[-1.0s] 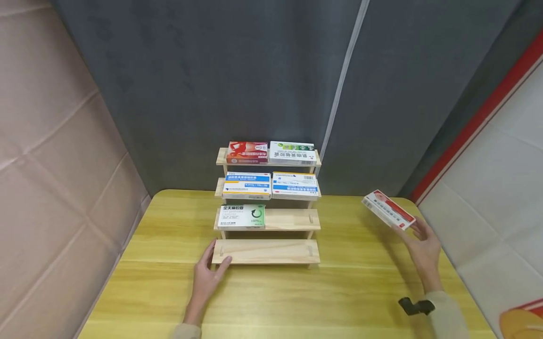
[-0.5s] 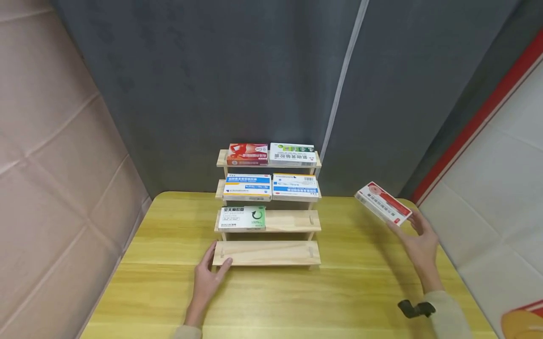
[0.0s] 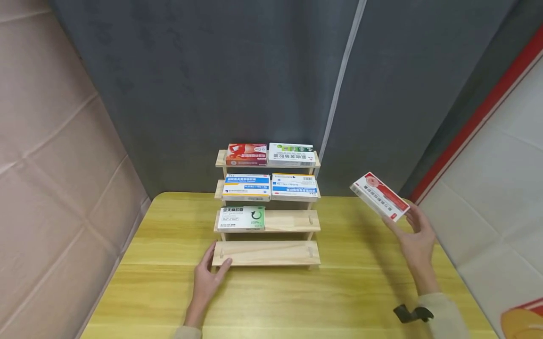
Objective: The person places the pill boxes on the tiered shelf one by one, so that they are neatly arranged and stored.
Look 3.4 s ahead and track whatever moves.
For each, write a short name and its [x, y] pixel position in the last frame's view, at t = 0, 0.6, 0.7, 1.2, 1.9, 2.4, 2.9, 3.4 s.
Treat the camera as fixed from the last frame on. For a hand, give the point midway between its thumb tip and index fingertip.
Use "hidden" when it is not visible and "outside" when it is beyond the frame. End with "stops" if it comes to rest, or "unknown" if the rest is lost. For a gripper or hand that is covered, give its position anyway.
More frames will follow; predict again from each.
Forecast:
red and white pill box: [380, 197] [367, 201] [364, 200] [349, 204] [316, 220] [299, 222] [294, 219] [291, 217]
right hand: [400, 211] [388, 215] [386, 215] [371, 216] [337, 225] [318, 225] [313, 222] [310, 220]

